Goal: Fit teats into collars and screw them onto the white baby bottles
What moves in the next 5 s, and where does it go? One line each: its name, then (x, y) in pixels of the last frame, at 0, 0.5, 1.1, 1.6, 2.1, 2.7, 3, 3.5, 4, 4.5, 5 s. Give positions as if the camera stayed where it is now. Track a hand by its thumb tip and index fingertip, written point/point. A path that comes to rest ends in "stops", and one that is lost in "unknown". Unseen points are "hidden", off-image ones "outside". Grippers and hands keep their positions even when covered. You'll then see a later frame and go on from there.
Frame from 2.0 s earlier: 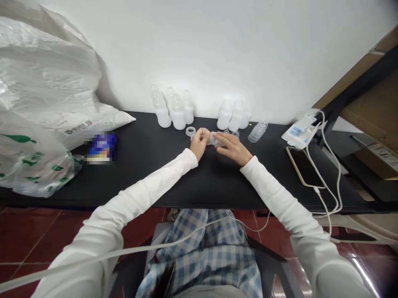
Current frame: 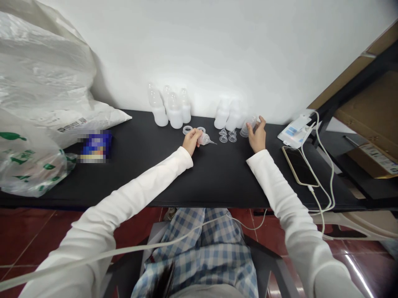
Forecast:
white collar ring: (203, 139) (212, 133) (214, 135) (213, 139) (206, 143) (193, 145) (197, 145) (200, 141) (184, 149) stops
clear silicone teat: (210, 141) (219, 135) (220, 137) (220, 140) (211, 144) (214, 134) (214, 136) (214, 136) (214, 136) (214, 136) hidden
white collar ring: (187, 130) (187, 130) (187, 130) (187, 130) (187, 130) (187, 130) (187, 130) (178, 132) (164, 130) (158, 130) (158, 130)
white collar ring: hidden hidden (192, 136) (192, 136) (192, 136) (192, 136) (192, 137) (186, 138) (181, 139) (176, 140) (176, 140)
white collar ring: hidden hidden hidden hidden hidden (205, 139) (205, 139) (198, 140) (192, 141) stops
left hand: (205, 129)/(198, 138) (214, 134)/(208, 136) (216, 143)/(212, 136) (216, 142)/(216, 135) (208, 137)/(205, 143) (193, 148)/(187, 141) (194, 144)/(193, 138) (202, 143)/(202, 136) (193, 135)/(191, 133) (173, 130)/(177, 127) (159, 129)/(159, 122)
right hand: (248, 123)/(258, 115) (219, 141)/(219, 133) (218, 142)/(219, 134) (217, 144)/(218, 138) (213, 147)/(209, 144) (215, 137)/(211, 132) (216, 138)/(213, 132) (218, 135)/(215, 134) (216, 137)/(213, 136) stops

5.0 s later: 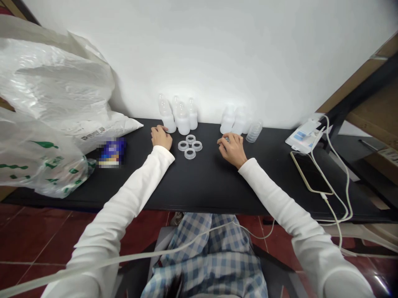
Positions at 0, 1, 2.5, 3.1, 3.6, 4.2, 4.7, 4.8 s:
white baby bottle: (169, 121) (168, 121) (202, 144) (202, 148) (196, 143) (194, 134) (206, 122) (210, 120)
clear bottle cap: (164, 105) (164, 106) (223, 149) (226, 148) (219, 141) (229, 140) (249, 135) (250, 135)
white collar ring: (166, 112) (166, 112) (217, 148) (220, 148) (212, 142) (222, 139) (244, 134) (245, 134)
clear silicone teat: hidden hidden hidden hidden (218, 142) (227, 139) (248, 135) (249, 135)
left hand: (168, 136)/(168, 130) (175, 128)/(165, 121) (199, 147)/(205, 137) (202, 150)/(202, 141) (192, 141)/(194, 137) (187, 133)/(188, 130) (207, 124)/(201, 120) (210, 124)/(204, 119)
right hand: (221, 144)/(218, 143) (218, 146)/(215, 147) (223, 137)/(219, 147) (224, 143)/(216, 144) (213, 152)/(215, 135) (228, 140)/(225, 139) (237, 134)/(246, 127) (239, 135)/(247, 128)

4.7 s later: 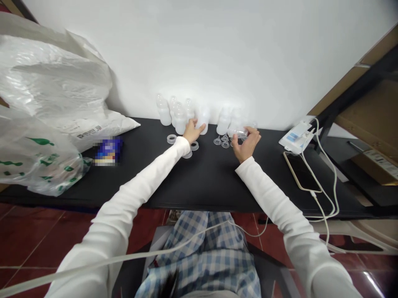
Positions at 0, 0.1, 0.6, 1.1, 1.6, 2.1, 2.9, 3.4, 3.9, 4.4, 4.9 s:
white baby bottle: (203, 122) (206, 120) (213, 119) stops
clear bottle cap: (244, 135) (245, 135) (242, 136) (239, 136) (228, 142) (218, 143) (219, 140) (244, 138) (246, 140) (246, 143) (246, 143)
white collar ring: (239, 134) (240, 134) (234, 135) (232, 135) (222, 141) (211, 142) (211, 139) (197, 136) (195, 131) (210, 137) (211, 144)
clear silicone teat: (243, 135) (243, 135) (240, 136) (237, 136) (227, 142) (216, 143) (216, 139) (204, 137) (201, 129) (216, 140) (216, 145)
left hand: (204, 124)/(198, 120) (207, 124)/(201, 119) (214, 125)/(209, 119) (211, 129)/(212, 119) (221, 143)/(217, 145) (210, 137)/(204, 145) (213, 133)/(208, 142) (197, 127)/(192, 139) (196, 132)/(194, 134) (210, 140)/(207, 141) (210, 142)/(212, 139)
right hand: (233, 135)/(241, 128) (235, 135)/(242, 129) (232, 137)/(239, 131) (230, 138)/(236, 130) (222, 142)/(228, 139) (209, 146)/(214, 145) (214, 147)/(217, 137) (238, 138)/(240, 131) (242, 144)/(252, 138) (220, 148)/(223, 136) (214, 149)/(214, 146)

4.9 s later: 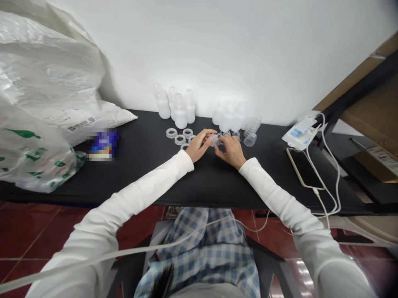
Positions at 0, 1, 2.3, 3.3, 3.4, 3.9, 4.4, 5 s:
white collar ring: (172, 132) (172, 132) (172, 132) (172, 132) (172, 132) (172, 132) (161, 129) (160, 129)
white collar ring: (188, 132) (188, 132) (188, 132) (188, 132) (185, 131) (182, 132) (172, 130) (172, 130)
white collar ring: (180, 140) (180, 140) (180, 140) (180, 140) (177, 139) (167, 140) (157, 139) (156, 139)
white collar ring: (213, 139) (213, 140) (211, 148) (207, 147) hidden hidden hidden (187, 155)
clear silicone teat: (218, 141) (218, 140) (242, 139) (237, 145) (237, 145) hidden hidden hidden
left hand: (213, 137)/(214, 134) (218, 144)/(217, 132) (219, 149)/(212, 144) (209, 148)/(211, 142) (204, 147)/(206, 139) (197, 141)/(197, 135) (188, 140)/(185, 133) (188, 126)/(177, 117)
right hand: (216, 145)/(216, 141) (217, 145)/(221, 146) (238, 140)/(238, 135) (244, 141)/(236, 137) (242, 140)/(235, 138) (232, 143)/(228, 146) stops

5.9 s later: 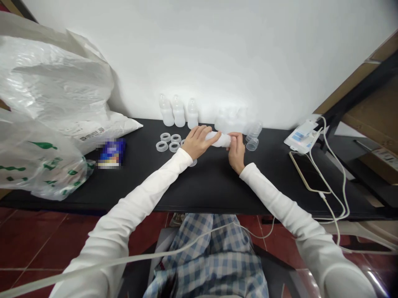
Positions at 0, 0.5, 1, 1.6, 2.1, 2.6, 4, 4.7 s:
white baby bottle: (215, 139) (210, 147) (203, 143) (203, 140) (200, 131) (208, 124) (221, 123) (221, 123)
clear bottle cap: (234, 142) (229, 148) (224, 144) (225, 141) (243, 138) (250, 133) (232, 142) (223, 144)
white collar ring: (227, 141) (222, 148) (217, 143) (217, 140) (237, 137) (243, 128) (225, 138) (214, 142)
clear silicone teat: hidden hidden (223, 144) (223, 141) (242, 138) (248, 132) (230, 141) (220, 143)
left hand: (210, 140)/(219, 132) (215, 156)/(214, 141) (206, 150)/(204, 138) (206, 148)/(205, 132) (204, 138)/(198, 126) (212, 128)/(206, 122) (224, 141)/(222, 140) (218, 138)/(210, 143)
right hand: (234, 137)/(228, 137) (228, 138)/(229, 146) (218, 149)/(218, 146) (220, 144)/(220, 135) (235, 137)/(234, 138) (238, 133)/(249, 127) (222, 142)/(228, 138) (214, 149)/(219, 143)

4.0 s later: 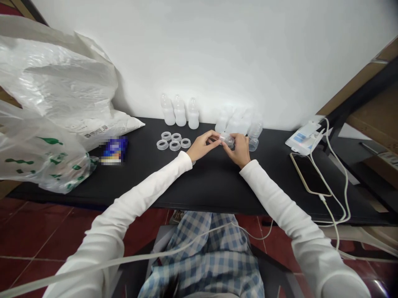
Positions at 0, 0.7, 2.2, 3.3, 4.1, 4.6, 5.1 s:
clear bottle cap: (231, 142) (221, 144) (220, 144) (257, 127) stops
white collar ring: (224, 138) (213, 141) (211, 142) (207, 143) (218, 147) (216, 150) (214, 151)
clear silicone teat: (229, 141) (219, 143) (216, 143) (213, 145) (222, 148) (220, 151) (217, 152)
left hand: (222, 140)/(221, 139) (217, 138)/(209, 143) (212, 134)/(206, 143) (207, 138)/(205, 142) (218, 148)/(214, 144) (217, 146)/(218, 146) (214, 145)/(214, 148)
right hand: (221, 142)/(227, 138) (213, 148)/(219, 142) (222, 147)/(214, 143) (247, 136)/(258, 135) (218, 154)/(219, 147) (219, 154)/(218, 151) (216, 155)/(216, 154)

